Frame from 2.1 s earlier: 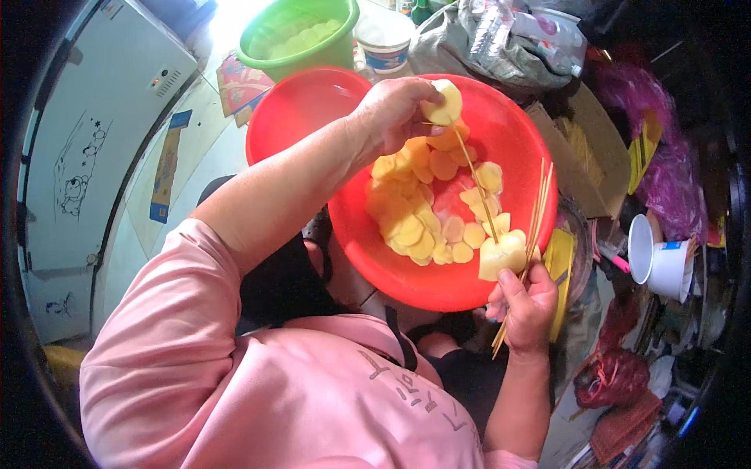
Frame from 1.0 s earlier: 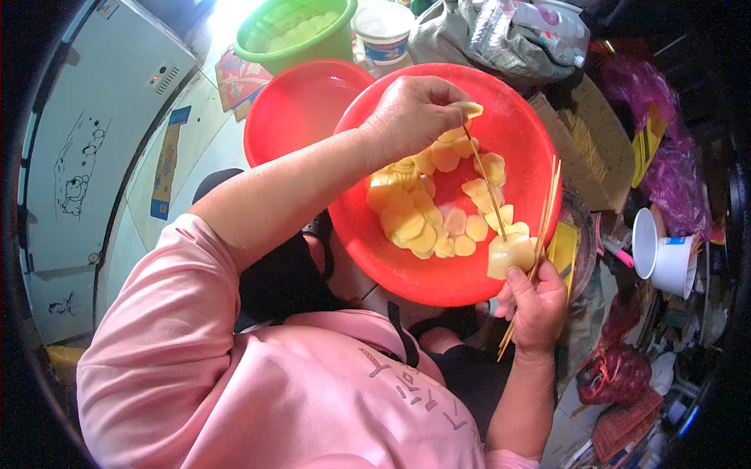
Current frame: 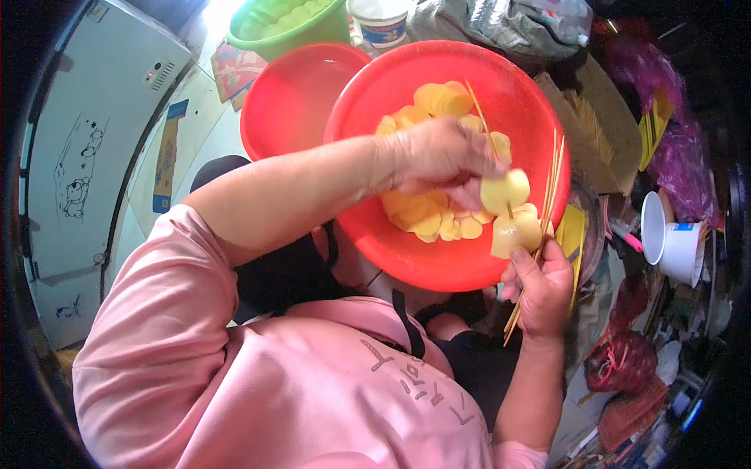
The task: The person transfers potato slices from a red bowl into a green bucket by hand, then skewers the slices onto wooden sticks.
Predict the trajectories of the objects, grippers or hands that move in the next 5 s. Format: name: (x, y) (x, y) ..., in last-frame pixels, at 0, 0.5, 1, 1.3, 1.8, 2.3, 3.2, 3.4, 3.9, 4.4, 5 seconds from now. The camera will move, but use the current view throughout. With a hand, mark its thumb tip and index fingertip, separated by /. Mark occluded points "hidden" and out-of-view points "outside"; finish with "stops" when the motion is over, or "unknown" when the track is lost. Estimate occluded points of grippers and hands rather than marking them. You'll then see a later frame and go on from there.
wooden skewer: (505, 190) (507, 193) (501, 196) (493, 200) (500, 202) (504, 201) stops
potato slice: (505, 191) (507, 197) (503, 202) (496, 205) (501, 207) (505, 206) (502, 205) (504, 207) stops
potato slice: hidden hidden (437, 150) (432, 139) (449, 93) (453, 83) (460, 94) (462, 96) (498, 175) stops
left hand: (504, 163)/(499, 175) (422, 213)/(445, 204) (440, 152)/(434, 148) (434, 131)/(429, 123) (446, 88)/(454, 86) (449, 82)/(448, 75) (453, 74)/(456, 80) (456, 73)/(461, 80) (501, 157)/(493, 166) (434, 210)/(442, 200) (433, 195)/(430, 192)

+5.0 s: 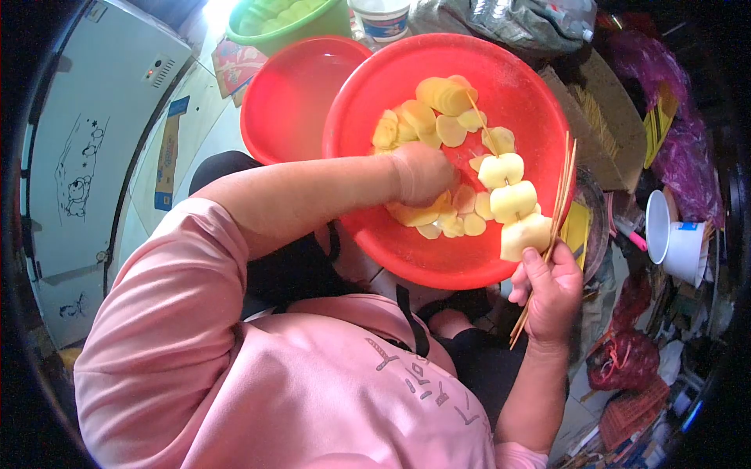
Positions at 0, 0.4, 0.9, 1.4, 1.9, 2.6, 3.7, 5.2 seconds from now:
potato slice: hidden (453, 80) (457, 74) (467, 88) (496, 136) (497, 138) (490, 139) (491, 146)
potato slice: hidden hidden hidden hidden hidden hidden (453, 77) (479, 119)
left hand: (436, 191)/(433, 189) (452, 72)/(457, 72) (452, 68)/(454, 62) (458, 74)/(465, 77) (487, 113)/(490, 120) (433, 204)/(438, 190) (447, 63)/(450, 65) (478, 97)/(480, 109)

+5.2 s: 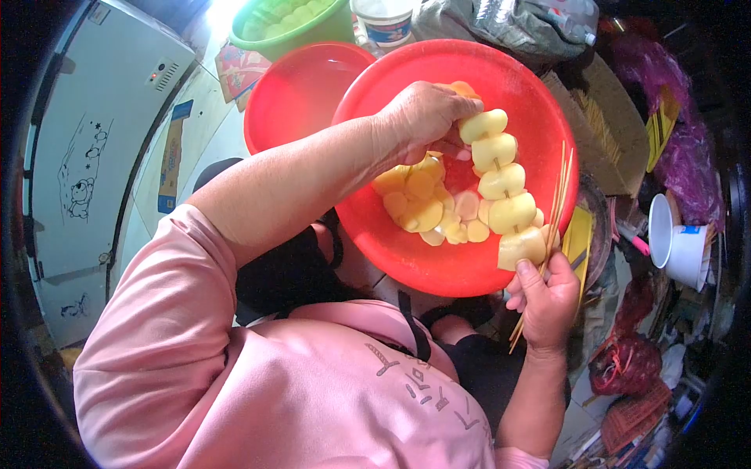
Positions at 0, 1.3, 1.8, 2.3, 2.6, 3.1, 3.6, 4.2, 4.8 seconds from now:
bunch of wooden skewers: (550, 242) (556, 239) (554, 240) (548, 243) (545, 242) (547, 241) (556, 236) (547, 233) (549, 222)
wooden skewer: (507, 196) (508, 189) (509, 193) (504, 199) (502, 196) (508, 186) (512, 177) (505, 178) (510, 162)
squarish potato slice: (522, 249) (526, 245) (524, 247) (517, 251) (516, 249) (520, 246) (525, 238) (516, 237) (517, 226)
potato slice: (512, 213) (513, 209) (513, 210) (509, 216) (507, 213) (514, 210) (519, 200) (511, 201) (515, 190)
potato slice: (502, 182) (502, 177) (502, 179) (500, 184) (499, 182) (507, 176) (510, 168) (506, 173) (511, 162)
potato slice: (494, 152) (493, 147) (493, 147) (493, 154) (492, 153) (503, 149) (507, 144) (510, 149) (508, 137)
potato slice: (482, 125) (480, 120) (483, 119) (483, 127) (485, 130) (498, 124) (501, 120) (497, 120) (501, 104)
potato slice: hidden (464, 82) (472, 92) (474, 105) (479, 111) (492, 102) (493, 96) (491, 93) (495, 75)
left hand: (481, 104)/(484, 116) (465, 88)/(464, 79) (470, 77)/(472, 80) (473, 93)/(474, 100) (477, 100)/(478, 107) (489, 110)/(488, 96) (494, 109)/(487, 90) (513, 138)/(516, 128) (519, 176)/(516, 133)
right hand: (523, 261)/(523, 252) (530, 257)/(526, 249) (525, 261)/(525, 253) (519, 266)/(522, 251) (517, 264)/(521, 249) (523, 259)/(520, 251) (527, 253)/(525, 244) (515, 253)/(517, 237) (517, 239)/(518, 230)

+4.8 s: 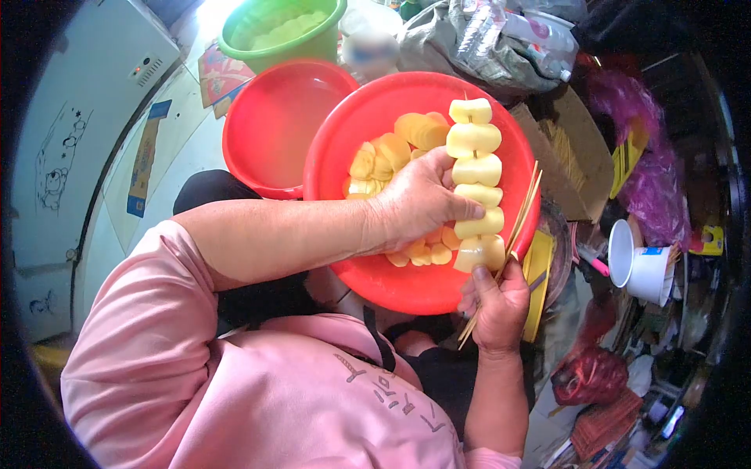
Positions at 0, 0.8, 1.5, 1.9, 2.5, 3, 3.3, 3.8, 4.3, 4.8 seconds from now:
bunch of wooden skewers: (509, 250) (514, 258) (549, 263) (512, 266) (516, 269) (526, 276) (537, 271) (475, 255) (480, 256) (487, 255)
wooden skewer: (479, 205) (461, 220) (495, 228) (462, 251) (475, 251) stops
squarish potato slice: (480, 253) (480, 260) (519, 262) (487, 276) (497, 271) (513, 256) stops
potato slice: (480, 222) (476, 230) (512, 234) (476, 256) (485, 251) (481, 252) (481, 252) hidden hidden hidden
potato slice: (478, 196) (467, 205) (501, 212) (463, 240) (473, 233) (471, 235) (471, 235) hidden hidden hidden
potato slice: (476, 170) (464, 183) (496, 191) (453, 228) (459, 229) (454, 230) (454, 230) hidden hidden hidden
potato slice: (473, 140) (456, 162) (488, 174) (440, 217) (447, 220) (443, 221) (443, 221) hidden hidden hidden
potato slice: (471, 111) (451, 138) (479, 156) (431, 208) (439, 210) (435, 211) (435, 211) hidden hidden hidden
potato slice: hidden hidden hidden hidden hidden hidden hidden (437, 183) (446, 176) (458, 198)
left hand: (484, 210)/(484, 170) (447, 132)/(452, 135) (453, 132)/(449, 134) (444, 157)/(439, 156) (408, 196)/(413, 186) (401, 234)/(409, 222) (398, 231)/(398, 222) (440, 173)/(445, 169) (447, 163)/(450, 163) (458, 179)/(457, 176)
right hand: (479, 264)/(481, 256) (490, 269)/(487, 263) (530, 267)/(525, 268) (498, 280)/(494, 277) (505, 278)/(508, 276) (512, 283)/(517, 283) (523, 273)/(522, 273) (461, 265)/(455, 257) (465, 264)/(464, 257) (466, 266)/(466, 262)

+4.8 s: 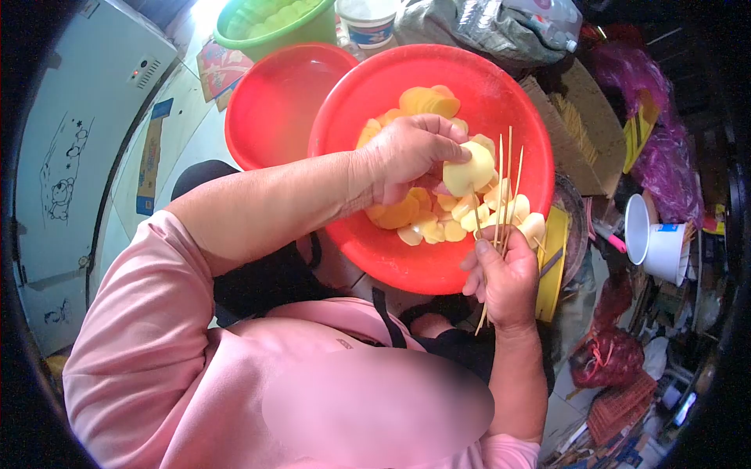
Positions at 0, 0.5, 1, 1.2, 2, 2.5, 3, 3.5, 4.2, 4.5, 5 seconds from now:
bunch of wooden skewers: (502, 229) (498, 231) (504, 239) (512, 242) (505, 241) (511, 238) (515, 240) (514, 238) (517, 243) (516, 243) (508, 245)
wooden skewer: (479, 225) (481, 217) (477, 199) (486, 205) (473, 206) (473, 199) (478, 202) (483, 200) (488, 204) (486, 206) (474, 208)
potato slice: (468, 169) (466, 142) (482, 228) (490, 227) (480, 236) (483, 236) (487, 238) (487, 234) (492, 234) (491, 237) (481, 243)
potato slice: hidden hidden hidden hidden (441, 118) (422, 72) (445, 95) (474, 159) (486, 193) (484, 196) (473, 203)
left hand: (467, 148)/(467, 146) (465, 121)/(463, 120) (483, 212)/(473, 209) (469, 184)/(464, 187) (435, 113)/(438, 113) (424, 61)/(427, 59) (439, 77)/(443, 81) (475, 133)/(466, 145) (412, 198)/(415, 188) (401, 211)/(411, 198) (430, 94)/(436, 95)
right hand: (481, 241)/(481, 236) (484, 234)/(479, 237) (484, 238)/(488, 228) (492, 239)/(488, 234) (484, 249)/(481, 244) (487, 248)/(484, 246) (490, 251)/(488, 246) (490, 245)/(488, 240) (499, 242)/(494, 239) (495, 247)/(492, 240) (488, 252)/(483, 250)

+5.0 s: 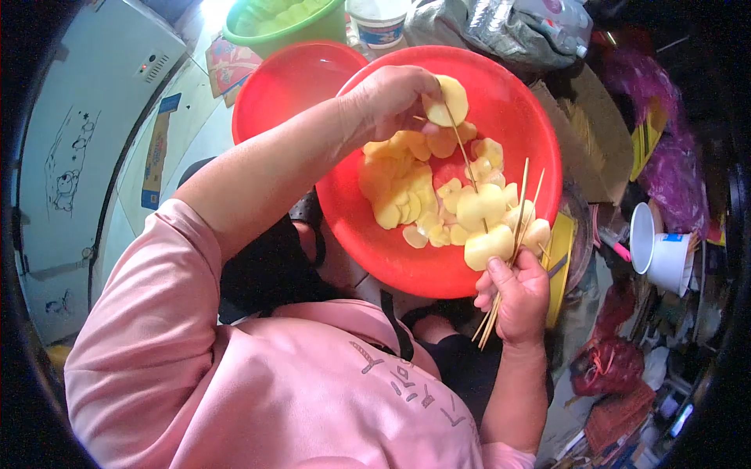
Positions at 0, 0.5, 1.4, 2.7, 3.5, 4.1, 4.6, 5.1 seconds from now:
potato slice: (446, 101) (435, 78) (459, 102) (479, 171) (470, 178) stops
potato slice: hidden hidden hidden hidden (430, 154) (433, 99) (437, 96) (437, 93)
left hand: (441, 96)/(447, 97) (431, 70)/(437, 65) (453, 87)/(456, 87) (414, 211)/(416, 195) (430, 140)/(437, 135) (435, 84)/(439, 79) stops

